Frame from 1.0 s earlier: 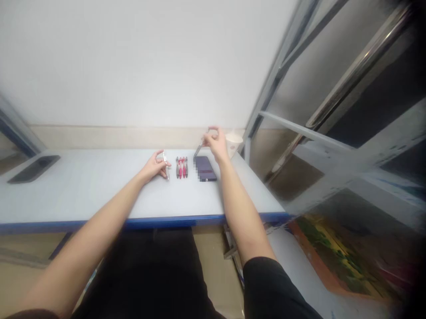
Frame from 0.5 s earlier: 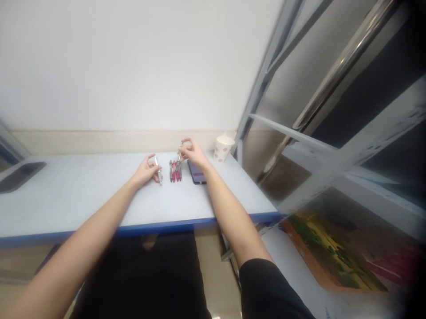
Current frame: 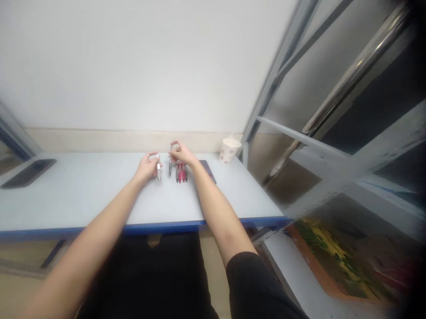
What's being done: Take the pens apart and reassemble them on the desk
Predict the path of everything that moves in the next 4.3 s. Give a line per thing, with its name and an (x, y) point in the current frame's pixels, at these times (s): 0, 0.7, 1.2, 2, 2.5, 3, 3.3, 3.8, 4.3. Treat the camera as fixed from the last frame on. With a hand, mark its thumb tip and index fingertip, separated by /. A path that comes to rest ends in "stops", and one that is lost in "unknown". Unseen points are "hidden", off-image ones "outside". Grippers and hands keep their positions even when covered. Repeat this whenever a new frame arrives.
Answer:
white pen: (158, 168) (160, 169) (160, 169) (164, 176) stops
gray and black pen: (170, 166) (172, 173) (172, 172) (172, 172) (171, 174) (166, 177) (167, 177) hidden hidden
black pen: (176, 173) (176, 173) (176, 173) (176, 173) (174, 175) (169, 180) stops
red pen: (180, 174) (180, 174) (180, 174) (180, 174) (178, 177) (172, 180) stops
red pen: (183, 174) (183, 174) (183, 174) (183, 174) (180, 178) (174, 179) stops
left hand: (159, 159)/(158, 154) (160, 159)/(159, 155) (160, 160)/(160, 156) (169, 166)/(168, 160) (169, 166)/(168, 160) (165, 165)/(163, 159) (165, 166)/(165, 161) (171, 167)/(170, 161) (168, 165)/(166, 160)
right hand: (169, 153)/(172, 147) (169, 159)/(171, 156) (170, 159)/(172, 155) (173, 156)/(174, 157) (166, 162)/(173, 168) (164, 172)/(166, 169) (164, 172)/(169, 168) (171, 171)/(173, 174) (169, 175)/(175, 169)

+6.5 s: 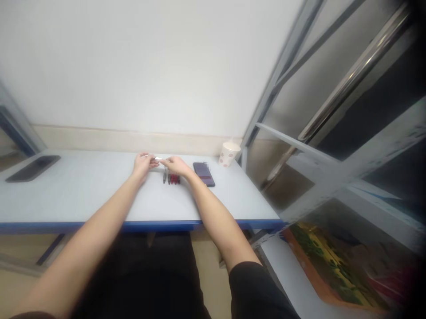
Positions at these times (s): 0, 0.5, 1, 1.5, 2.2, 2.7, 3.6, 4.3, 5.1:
white pen: (158, 159) (170, 163) (166, 161) (167, 163) (167, 158) stops
left hand: (153, 155)/(149, 153) (167, 165)/(166, 166) (164, 162)/(164, 170) (165, 163)/(164, 169) (163, 159)/(162, 169) (168, 165)/(166, 167) stops
right hand: (158, 161)/(166, 170) (172, 155)/(180, 164) (167, 159)/(173, 163) (168, 164)/(171, 163) (172, 157)/(174, 153) (179, 145)/(181, 143) (180, 144)/(184, 145) (180, 145)/(182, 145) (178, 146)/(180, 145)

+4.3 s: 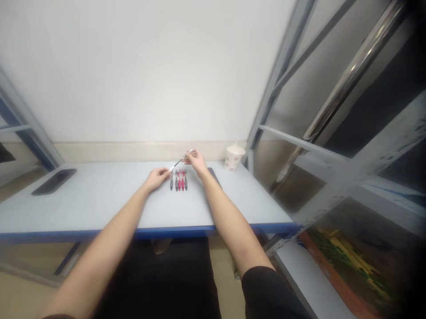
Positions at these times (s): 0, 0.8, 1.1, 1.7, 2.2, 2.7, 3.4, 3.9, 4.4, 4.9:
left hand: (174, 172)/(172, 175) (173, 172)/(172, 175) (174, 172)/(172, 175) (173, 170)/(172, 174) (173, 170)/(171, 172) (173, 170)/(172, 168) stops
right hand: (185, 153)/(187, 153) (183, 154)/(185, 153) (179, 156)/(182, 155) (174, 161)/(176, 159) (173, 163)/(175, 160) (171, 163)/(174, 161) (171, 162)/(173, 162) (170, 162)/(176, 164) stops

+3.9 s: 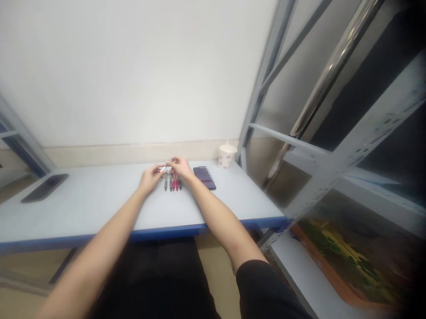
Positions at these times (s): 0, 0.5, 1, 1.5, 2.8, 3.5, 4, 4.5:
right hand: (164, 162)/(170, 164) (164, 162)/(171, 164) (165, 162)/(171, 166) (164, 160)/(171, 170) (167, 161)/(177, 167) (166, 164)/(173, 169) (165, 169)/(173, 174) (168, 170)/(173, 174)

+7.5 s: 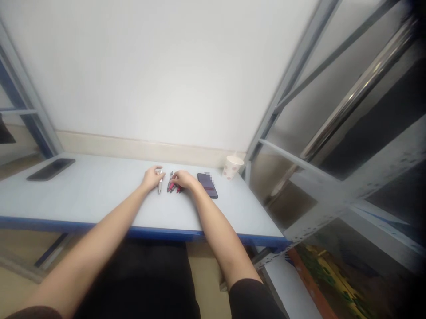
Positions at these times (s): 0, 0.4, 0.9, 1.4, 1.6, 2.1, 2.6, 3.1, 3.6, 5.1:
red pen: (178, 189) (180, 189) (184, 184) (180, 185) (179, 184) (174, 189) (173, 186) (172, 183) (171, 187) (172, 183)
black pen: hidden hidden hidden hidden (182, 183) (176, 182) (177, 182) (177, 182) (177, 182) (174, 165)
left hand: (165, 175)/(164, 169) (165, 175)/(164, 172) (165, 173)/(163, 170) (164, 172)/(162, 171) (164, 170)/(161, 166) (172, 179)/(174, 176) (181, 190)/(180, 173) (178, 188)/(178, 178) (173, 180)/(174, 177) (166, 170)/(165, 172)
right hand: (170, 183)/(172, 184) (170, 183)/(170, 178) (179, 172)/(180, 170) (181, 184)/(182, 185) (180, 184)/(178, 182) (172, 185)/(174, 179) (176, 185)/(175, 182) (179, 176)/(180, 176) (178, 177)/(178, 172) (174, 160)/(177, 165)

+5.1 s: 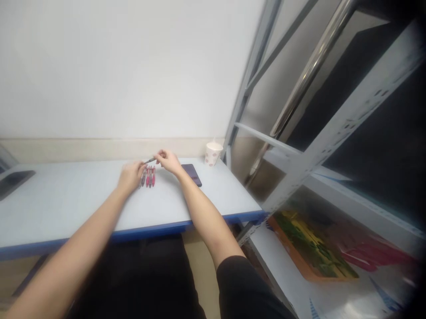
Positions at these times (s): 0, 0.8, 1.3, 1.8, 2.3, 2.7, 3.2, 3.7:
left hand: (146, 165)/(146, 167) (151, 167)/(152, 176) (152, 168)/(151, 179) (152, 165)/(149, 183) (155, 163)/(155, 174) (154, 166)/(156, 159) (155, 167)/(157, 162) (155, 168)/(158, 165)
right hand: (153, 154)/(156, 159) (155, 166)/(155, 165) (158, 168)/(157, 165) (161, 164)/(160, 163) (165, 156)/(165, 152) (160, 153)/(161, 150) (160, 149)/(165, 144) (162, 148)/(167, 144)

